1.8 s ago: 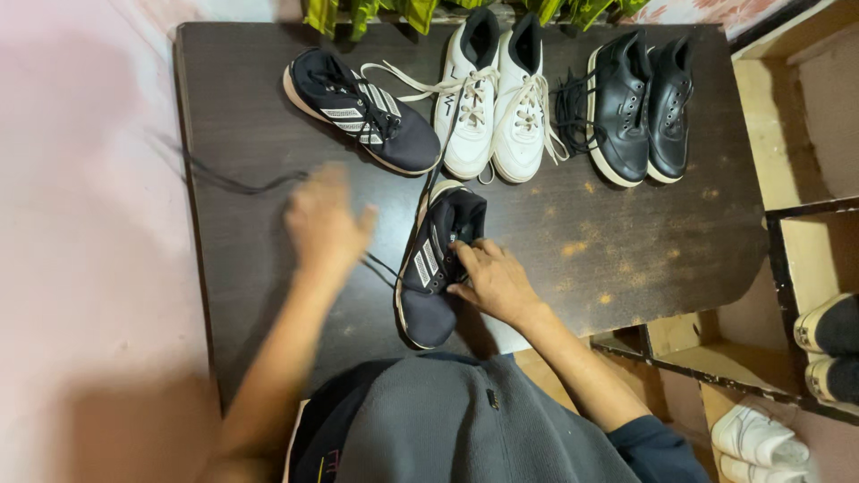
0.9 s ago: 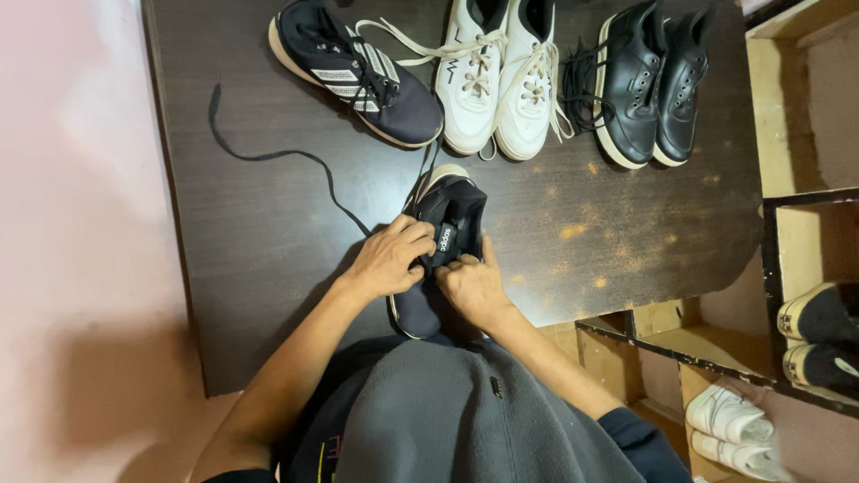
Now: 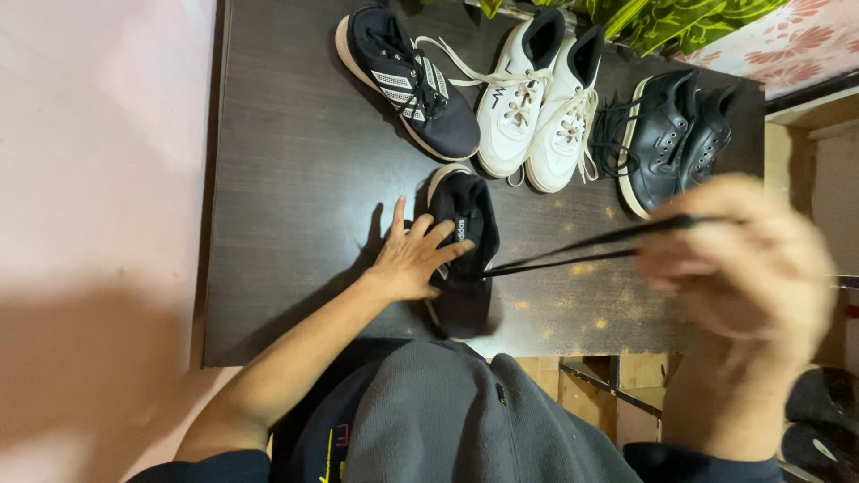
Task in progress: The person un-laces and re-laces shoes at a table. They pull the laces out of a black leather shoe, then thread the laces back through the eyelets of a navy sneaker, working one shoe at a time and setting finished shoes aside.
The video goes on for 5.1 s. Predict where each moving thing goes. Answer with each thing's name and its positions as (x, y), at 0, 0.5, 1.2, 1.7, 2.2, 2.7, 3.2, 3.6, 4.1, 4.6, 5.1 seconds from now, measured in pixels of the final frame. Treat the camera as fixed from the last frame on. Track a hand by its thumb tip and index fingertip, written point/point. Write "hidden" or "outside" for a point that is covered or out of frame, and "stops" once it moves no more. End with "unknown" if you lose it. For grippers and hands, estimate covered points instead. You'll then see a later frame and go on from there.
navy sneaker with white stripes: (459, 251) (472, 246) (452, 252) (455, 251) (457, 247) (457, 247) (450, 226) (441, 237) (389, 191) (390, 176) (378, 106)
navy sneaker with white stripes: (408, 85) (408, 85) (408, 85) (408, 85) (408, 85) (408, 85) (408, 85) (408, 85) (408, 85) (412, 74) (445, 98)
black shoelace: (591, 247) (537, 247) (496, 239) (411, 43) (392, 173) (389, 105) (298, 93) (292, 60) stops
left hand: (434, 297)/(466, 245) (522, 274)/(508, 264) (533, 163)/(533, 203) outside/(493, 65) (362, 165)/(381, 204) (389, 113)/(391, 111) (277, 5)/(285, 29) (310, 26)/outside (377, 215)/(349, 169) (402, 204)/(362, 157) (380, 130)/(349, 63)
right hand: (690, 247)/(672, 242) (644, 221)/(625, 226) (433, 278)/(462, 224) (460, 248)/(491, 200) (424, 185)/(413, 180) (430, 86)/(414, 85) (403, 206)/(394, 178) (431, 258)/(448, 214) (376, 206)/(382, 153) (430, 154)/(429, 82) (446, 177)/(435, 145)

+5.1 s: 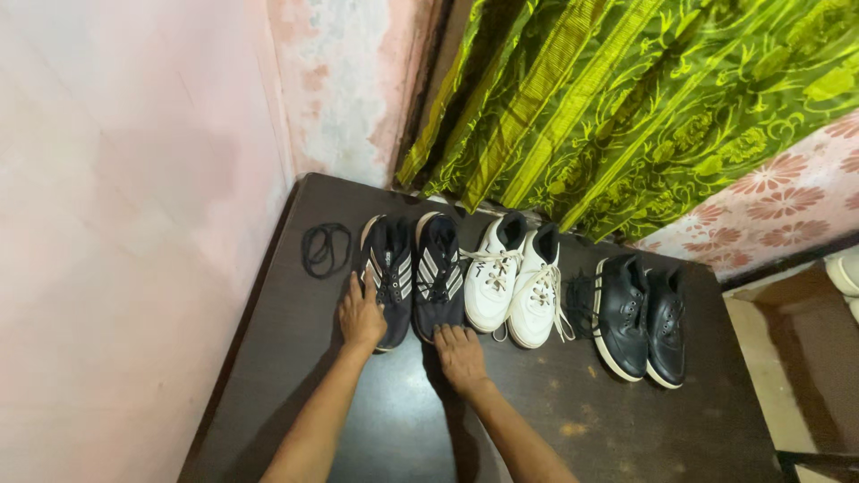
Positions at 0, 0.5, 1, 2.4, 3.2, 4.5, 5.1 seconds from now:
navy sneaker with white stripes: (438, 278) (463, 361) (507, 396) (561, 456) (556, 452) (471, 424) (467, 420)
black shoelace: (438, 279) (438, 279) (483, 389) (513, 418) (515, 420) (481, 406) (471, 406)
left hand: (386, 300)/(368, 253) (474, 382)/(455, 330) (489, 409)/(482, 386) (542, 414)/(533, 412) (532, 434)/(546, 411) (482, 409)/(480, 403) (417, 388)/(417, 393)
right hand: (437, 339)/(428, 313) (471, 446)/(463, 418) (532, 473)/(526, 451) (557, 435)/(545, 409) (543, 434)/(547, 422) (500, 407)/(497, 397) (535, 392)/(519, 392)

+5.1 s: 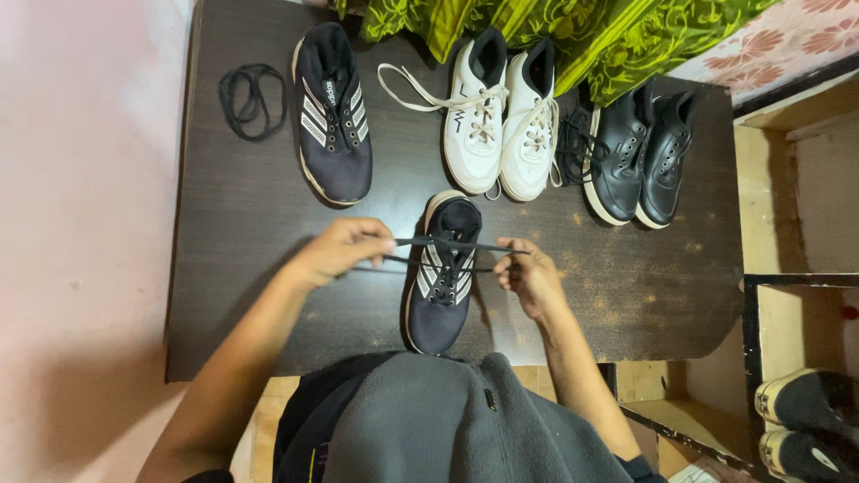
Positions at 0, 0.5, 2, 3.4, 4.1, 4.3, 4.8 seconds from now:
black shoelace: (450, 258) (448, 268) (474, 281) (450, 268) (452, 268) (452, 268) (443, 287)
left hand: (387, 247)/(388, 252) (366, 193)/(361, 165) (456, 297)/(448, 243) (413, 276)/(414, 256) (438, 275)/(443, 260) (436, 270)/(435, 251) (453, 310)/(451, 243)
right hand: (515, 238)/(498, 240) (610, 195)/(628, 173) (494, 277)/(518, 292) (491, 247)/(480, 258) (481, 144)/(532, 65) (498, 202)/(524, 156) (446, 279)/(452, 272)

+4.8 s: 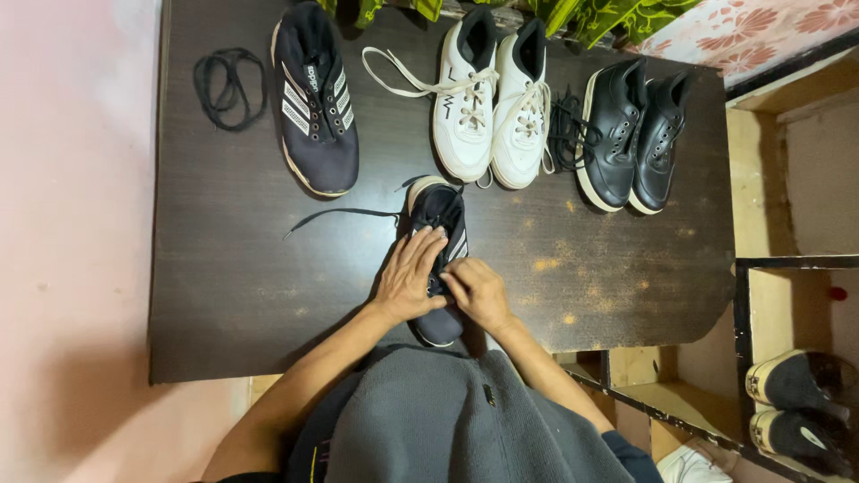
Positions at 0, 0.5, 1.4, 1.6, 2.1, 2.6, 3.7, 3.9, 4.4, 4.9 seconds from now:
black shoelace: (438, 279) (460, 276) (453, 258) (447, 270) (456, 274) (463, 268) (447, 269) stops
left hand: (448, 302)/(445, 234) (456, 302)/(444, 228) (447, 297)/(444, 247) (450, 295)/(438, 249) (452, 292)/(442, 248) (453, 293)/(447, 241) (433, 304)/(443, 260) (432, 306)/(434, 266) stops
right hand: (441, 271)/(447, 264) (484, 279)/(476, 284) (569, 223)/(558, 210) (453, 284)/(453, 263) (484, 305)/(491, 306) (534, 257)/(525, 262) (483, 276)/(467, 257) (464, 272)/(440, 254) (504, 279)/(482, 269) (477, 283)/(475, 272)

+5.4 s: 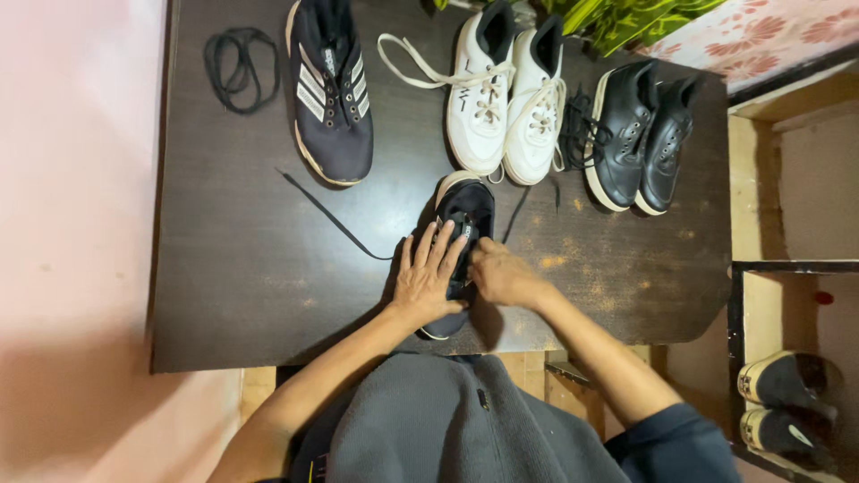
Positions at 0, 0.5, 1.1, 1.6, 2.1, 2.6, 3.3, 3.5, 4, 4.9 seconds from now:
navy sneaker with white stripes: (456, 255) (458, 255) (464, 253) (458, 254) (458, 252) (457, 253) (454, 259) (443, 266) (429, 268) (438, 274)
black shoelace: (467, 275) (475, 274) (471, 278) (450, 290) (481, 266) (451, 286) (462, 283) (462, 283) (428, 292) (441, 286)
left hand: (463, 309)/(465, 236) (463, 303)/(459, 227) (457, 300)/(456, 227) (454, 297)/(450, 223) (459, 299)/(451, 220) (459, 300)/(436, 223) (413, 266)/(442, 242) (404, 279)/(423, 257) (394, 290)/(405, 273) (402, 280)/(420, 256)
right hand: (467, 266)/(470, 263) (486, 279)/(481, 261) (513, 224)/(509, 246) (468, 290)/(449, 278) (502, 225)/(516, 245) (559, 77)/(565, 18) (477, 269)/(478, 262) (459, 275)/(445, 265) (425, 293)/(428, 289) (463, 279)/(449, 278)

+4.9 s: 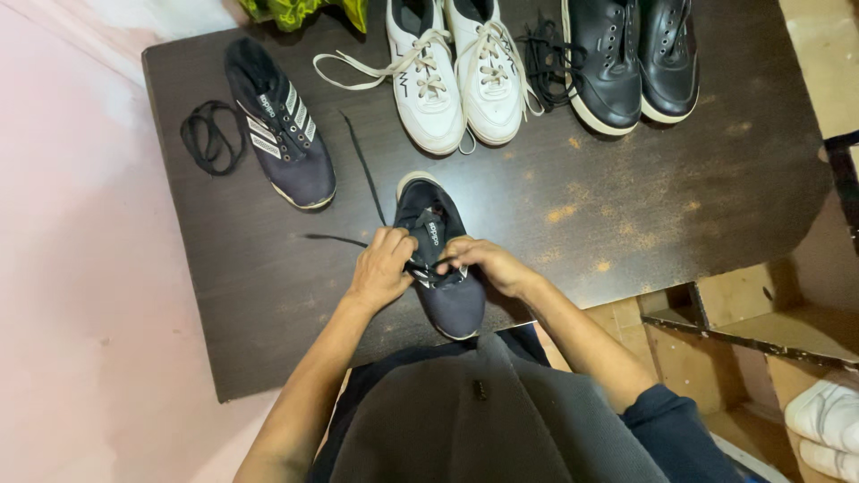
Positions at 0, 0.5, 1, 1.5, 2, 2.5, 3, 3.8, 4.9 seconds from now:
navy sneaker with white stripes: (438, 256) (447, 242) (445, 243) (446, 241) (444, 242) (449, 236) (456, 233) stops
black shoelace: (435, 268) (499, 245) (444, 253) (446, 252) (448, 241) (457, 263) (462, 258) (396, 264) (489, 241)
left hand: (406, 271)/(412, 245) (423, 271)/(424, 237) (428, 249)/(408, 217) (438, 254)/(431, 249) (437, 145)/(441, 112) (468, 299)/(440, 226) (473, 298)/(444, 221) (476, 295)/(441, 215) (482, 288)/(430, 220)
right hand: (454, 255)/(443, 258) (530, 203)/(518, 212) (428, 116)/(413, 95) (491, 245)/(458, 236) (464, 265)/(459, 248) (468, 266)/(472, 265) (480, 268)/(480, 260) (406, 83)/(395, 68) (666, 184)/(621, 183)

